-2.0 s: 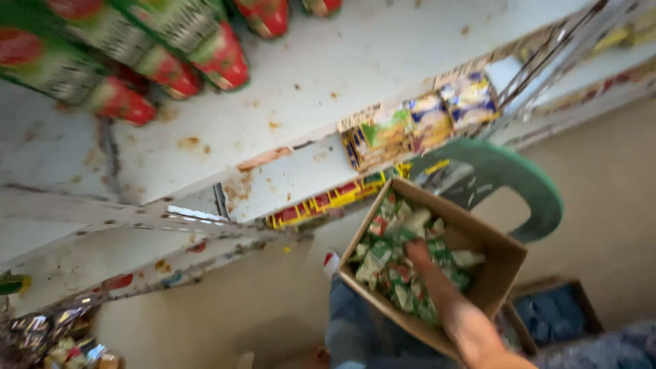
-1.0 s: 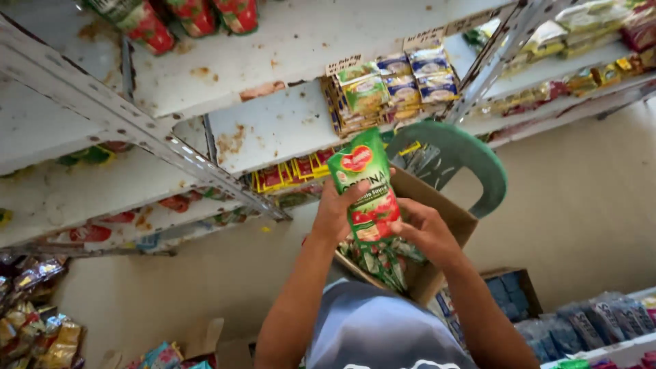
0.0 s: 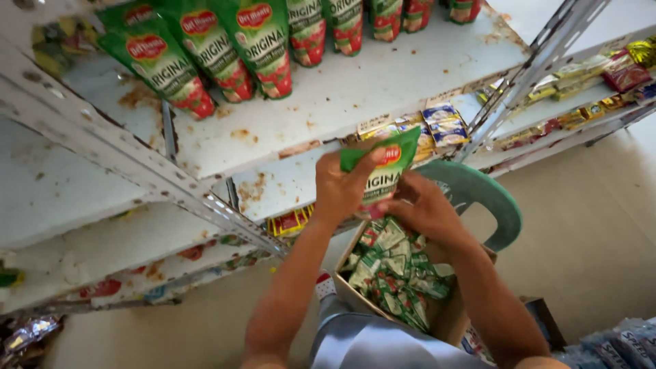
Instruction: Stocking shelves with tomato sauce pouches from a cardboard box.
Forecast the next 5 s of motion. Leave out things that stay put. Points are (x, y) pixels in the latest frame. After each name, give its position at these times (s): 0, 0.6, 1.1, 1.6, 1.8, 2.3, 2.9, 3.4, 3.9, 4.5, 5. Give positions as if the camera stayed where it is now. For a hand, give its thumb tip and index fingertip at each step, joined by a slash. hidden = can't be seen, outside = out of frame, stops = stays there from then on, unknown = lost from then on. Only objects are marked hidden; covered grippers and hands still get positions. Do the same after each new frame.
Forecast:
green Del Monte tomato sauce pouch: (379, 174) (340, 61) (332, 61) (327, 59) (326, 47) stops
green Del Monte tomato sauce pouch: hidden hidden hidden hidden hidden hidden (440, 248) (434, 261) (459, 240) (484, 218) (479, 209)
left hand: (378, 152)/(380, 140) (334, 119)/(325, 99) (342, 122)/(322, 97) (345, 129)/(325, 104) (339, 127)/(326, 109) (401, 210)/(404, 201) (383, 284)/(382, 282) (394, 287)/(394, 281) (453, 238)/(441, 237) (469, 194)/(470, 195) (468, 188)/(466, 191)
right hand: (381, 209)/(377, 185) (346, 94)/(348, 71) (345, 89)/(351, 72) (344, 94)/(349, 69) (379, 98)/(385, 76) (473, 196)/(472, 193) (428, 263)/(425, 264) (420, 272)/(419, 277) (445, 285)/(452, 275) (464, 258)/(460, 243) (461, 254)/(459, 219)

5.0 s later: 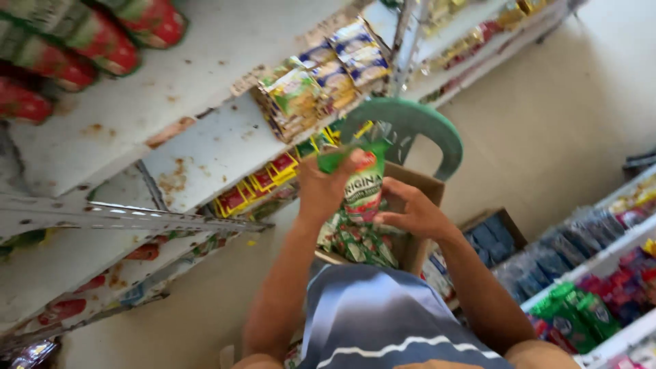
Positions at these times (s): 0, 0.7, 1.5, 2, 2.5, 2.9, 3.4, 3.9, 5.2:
green Del Monte tomato sauce pouch: (359, 181) (224, 20) (201, 1) stops
green Del Monte tomato sauce pouch: hidden hidden hidden hidden hidden hidden (363, 208) (374, 206) (372, 175)
left hand: (358, 156)/(361, 158) outside (247, 82)/(227, 57) (245, 79)/(229, 63) (303, 133)/(301, 125) (340, 232)/(338, 225) (349, 261)/(349, 261) (346, 262)/(345, 261) (363, 166)/(363, 154)
right hand: (374, 223)/(369, 186) (262, 44)/(259, 28) (242, 11)/(238, 2) (259, 34)/outside (375, 96)/(377, 86) (378, 188)/(377, 183) (371, 226)/(374, 224) (375, 227)/(378, 227) (391, 225)/(379, 192)

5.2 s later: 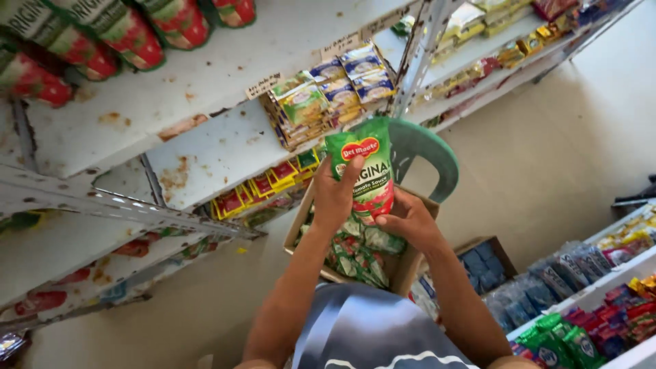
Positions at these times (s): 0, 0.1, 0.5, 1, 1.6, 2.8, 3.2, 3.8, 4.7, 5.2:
green Del Monte tomato sauce pouch: (365, 171) (363, 170) (350, 128) outside outside outside stops
green Del Monte tomato sauce pouch: hidden hidden hidden hidden hidden (379, 237) (379, 237) (367, 235) (355, 226) (356, 191)
left hand: (357, 159)/(358, 150) (356, 158)/(357, 149) (339, 104)/(344, 107) outside (294, 66)/(268, 26) (340, 155)/(339, 151) (348, 250)/(347, 250) (340, 260)/(339, 261) (346, 208)/(347, 206) (323, 170)/(340, 162)
right hand: (379, 219)/(371, 189) (375, 214)/(370, 183) (357, 165)/(360, 139) (306, 11)/(304, 1) (295, 9)/outside (405, 97)/(403, 93) (388, 202)/(388, 199) (368, 247)/(378, 233) (366, 249)/(365, 237) (375, 228)/(378, 202)

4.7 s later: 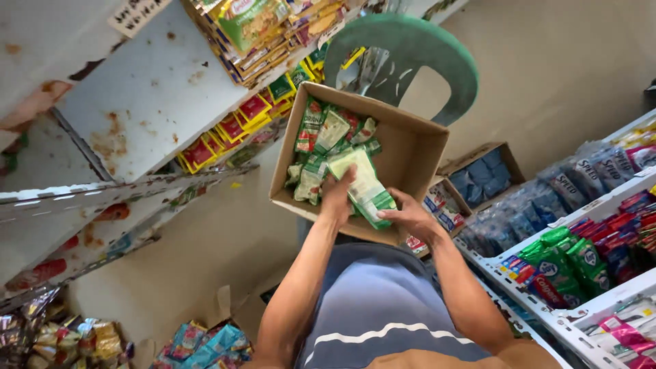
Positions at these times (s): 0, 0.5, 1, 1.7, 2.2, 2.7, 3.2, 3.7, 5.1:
green Del Monte tomato sauce pouch: (363, 187) (365, 172) (316, 160) outside outside outside outside stops
left hand: (350, 168)/(351, 162) (313, 150)/(336, 127) (317, 146)/(335, 106) outside outside outside outside (325, 132)/(324, 127) (352, 199)/(326, 175)
right hand: (379, 213)/(377, 196) (394, 212)/(395, 174) (446, 215)/(453, 178) (355, 37)/outside outside outside outside (430, 50)/(430, 41) (347, 175)/(350, 178)

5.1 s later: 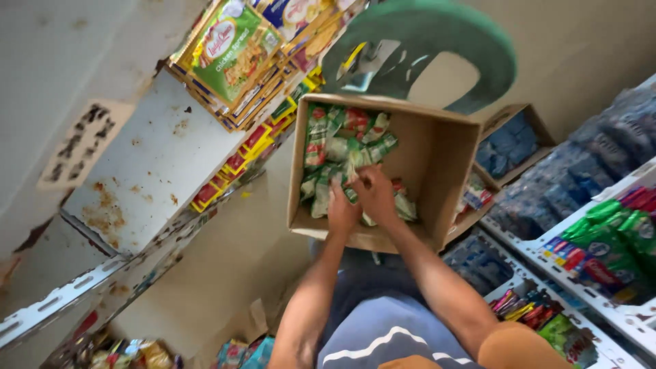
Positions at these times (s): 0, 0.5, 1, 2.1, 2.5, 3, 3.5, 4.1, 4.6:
green Del Monte tomato sauce pouch: (352, 172) (316, 188) (304, 216) hidden hidden hidden hidden hidden hidden
left hand: (364, 197)/(333, 176) (348, 187)/(348, 173) (331, 214)/(316, 165) outside outside outside outside (356, 203)/(348, 190) (351, 232)/(346, 232)
right hand: (355, 179)/(358, 180) (355, 202)/(354, 185) (349, 200)/(350, 155) outside outside outside outside (377, 175)/(378, 160) (386, 221)/(387, 218)

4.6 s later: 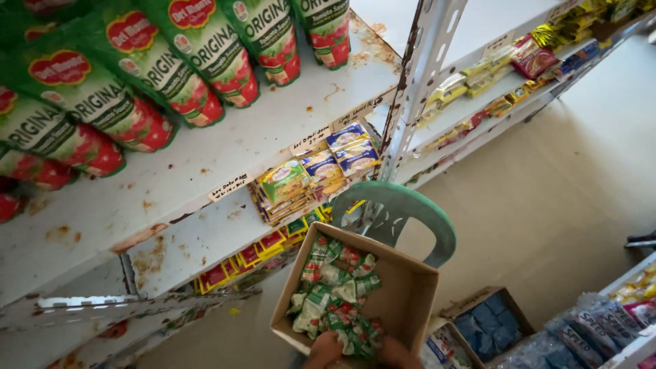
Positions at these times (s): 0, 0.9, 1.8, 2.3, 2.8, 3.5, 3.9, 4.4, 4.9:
green Del Monte tomato sauce pouch: hidden (357, 316) (378, 312) (337, 359) outside outside outside outside outside
left hand: (344, 339)/(338, 339) (343, 309)/(336, 293) (377, 326)/(368, 300) (340, 361)/(348, 332) outside/(289, 333) outside/(267, 361) outside outside outside
right hand: (378, 341)/(379, 338) (375, 316)/(376, 305) (389, 298)/(379, 279) (357, 314)/(355, 297) (303, 351)/(303, 347) outside outside outside outside

